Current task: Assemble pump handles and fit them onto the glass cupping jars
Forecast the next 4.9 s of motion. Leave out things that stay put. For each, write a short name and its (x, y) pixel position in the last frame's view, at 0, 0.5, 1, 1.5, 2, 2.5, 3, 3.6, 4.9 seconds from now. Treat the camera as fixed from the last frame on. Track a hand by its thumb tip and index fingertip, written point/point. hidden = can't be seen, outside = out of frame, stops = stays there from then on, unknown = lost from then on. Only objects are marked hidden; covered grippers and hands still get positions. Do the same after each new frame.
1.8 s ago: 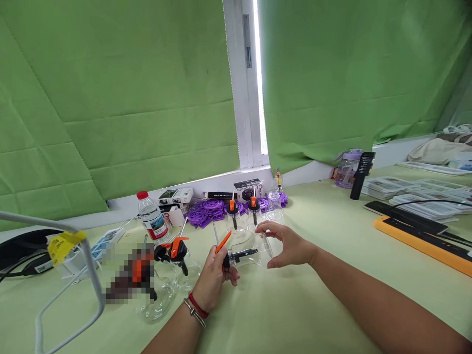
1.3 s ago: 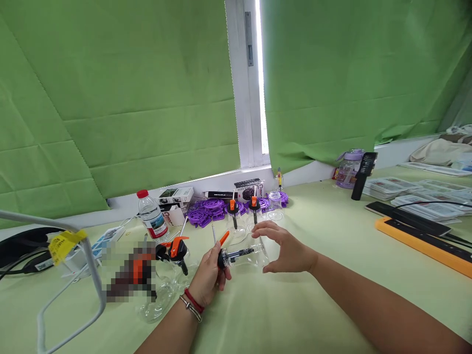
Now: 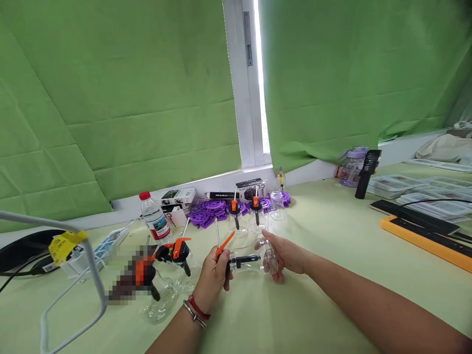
clear jar: (258, 259) (249, 252) (255, 256) (250, 251) (254, 255) (249, 250) (251, 253) (250, 252) (252, 256)
left hand: (230, 248)/(229, 258) (225, 243)/(226, 253) (229, 247)/(228, 254) (221, 241)/(229, 256) stops
right hand: (264, 230)/(255, 247) (262, 267)/(253, 225) (265, 233)/(264, 266) (264, 269)/(251, 228) (262, 235)/(260, 258) (263, 264)/(250, 232) (263, 236)/(257, 260) (263, 268)/(251, 230) (265, 278)/(250, 237)

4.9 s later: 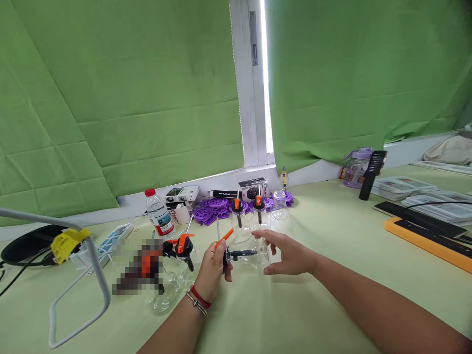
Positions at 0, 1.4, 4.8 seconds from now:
black and orange pump head: (226, 254) (224, 249) (216, 211)
clear jar: (254, 253) (253, 263) (221, 228)
black and orange pump head: (169, 248) (169, 248) (179, 242)
left hand: (225, 239)/(230, 251) (229, 243)/(225, 249) (189, 242)/(186, 238)
right hand: (267, 274)/(252, 234) (261, 271)/(250, 254) (227, 252)/(227, 254)

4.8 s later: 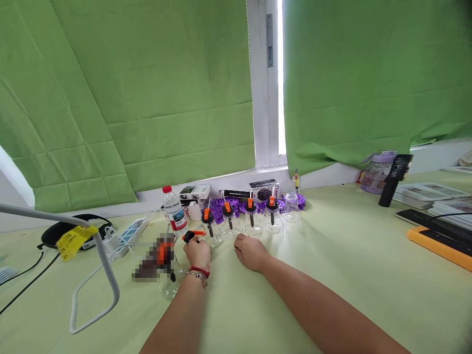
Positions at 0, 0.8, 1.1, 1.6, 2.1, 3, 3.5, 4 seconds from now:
black and orange pump head: (192, 237) (218, 216) (226, 221) (227, 240) (226, 241) (221, 240) (221, 240) (224, 243)
clear jar: (291, 207) (291, 207) (291, 207) (291, 207) (292, 207) (305, 202) (290, 216) (254, 240)
left hand: (201, 238)/(198, 233) (239, 249)/(224, 226) (239, 249)/(226, 231) (236, 237)/(231, 238) (235, 238)/(229, 239) (220, 230)/(222, 239) (213, 229)/(219, 238) (219, 231)/(223, 241)
right hand: (238, 249)/(237, 251) (228, 250)/(220, 248) (240, 242)/(237, 245) (271, 207)/(271, 210) (286, 218)/(298, 208) (298, 207)/(314, 206) (294, 222)/(282, 199) (266, 255)/(256, 226)

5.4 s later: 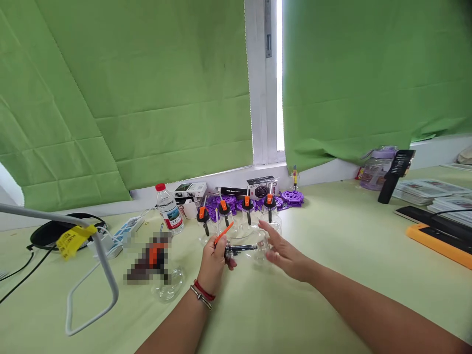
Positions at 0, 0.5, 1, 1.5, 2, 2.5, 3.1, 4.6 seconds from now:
clear jar: (256, 246) (256, 251) (254, 249) (255, 253) (254, 252) (255, 255) (256, 256) (264, 254)
left hand: (227, 235)/(227, 243) (224, 235)/(227, 243) (224, 234)/(225, 244) (225, 235)/(228, 246) (222, 234)/(227, 245) (225, 236)/(228, 248) (224, 236)/(228, 247) (238, 249)/(230, 232)
right hand: (265, 251)/(259, 225) (263, 259)/(257, 232) (263, 258)/(260, 227) (263, 256)/(256, 237) (265, 268)/(259, 230) (264, 276)/(254, 240) (266, 257)/(257, 231) (264, 272)/(255, 239)

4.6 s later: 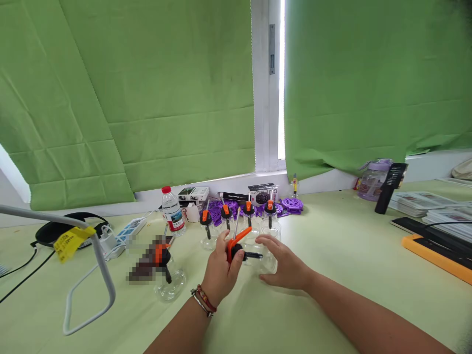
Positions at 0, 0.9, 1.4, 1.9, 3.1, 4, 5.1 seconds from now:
black and orange pump head: (236, 251) (293, 207) stops
clear jar: (264, 257) (293, 230) stops
black and orange pump head: (162, 256) (168, 249) (185, 221) (186, 222) (208, 251) (212, 253) (210, 249)
clear jar: (171, 282) (177, 272) (190, 242) (191, 241) (205, 303) (211, 298) (210, 287)
left hand: (240, 251)/(232, 234) (184, 260)/(169, 249) (194, 236)/(187, 231) (199, 238)/(187, 232) (202, 276)/(216, 260) (209, 273)/(221, 262) (207, 265)/(219, 259)
right hand: (264, 275)/(256, 242) (289, 231)/(295, 219) (291, 235)/(295, 217) (288, 235)/(302, 212) (250, 238)/(246, 255) (236, 236)/(243, 244) (237, 237)/(241, 243)

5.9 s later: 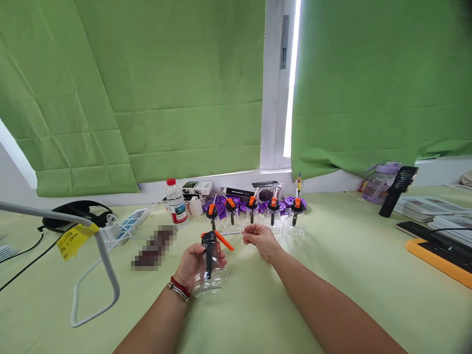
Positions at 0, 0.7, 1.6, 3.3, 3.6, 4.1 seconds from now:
black and orange pump head: (209, 239) (207, 238) (208, 254) (194, 247) (190, 244) (197, 246)
clear jar: (209, 273) (210, 271) (233, 263) (222, 251) (242, 240) (327, 237)
left hand: (205, 250)/(219, 247) (204, 251)/(216, 245) (213, 234)/(207, 249) (195, 229)/(197, 243) (189, 228)/(190, 241) (198, 229)/(198, 243)
right hand: (241, 235)/(245, 233) (241, 244)/(242, 243) (222, 270)/(227, 256) (226, 268)/(215, 251) (252, 253)/(241, 240) (320, 252)/(338, 238)

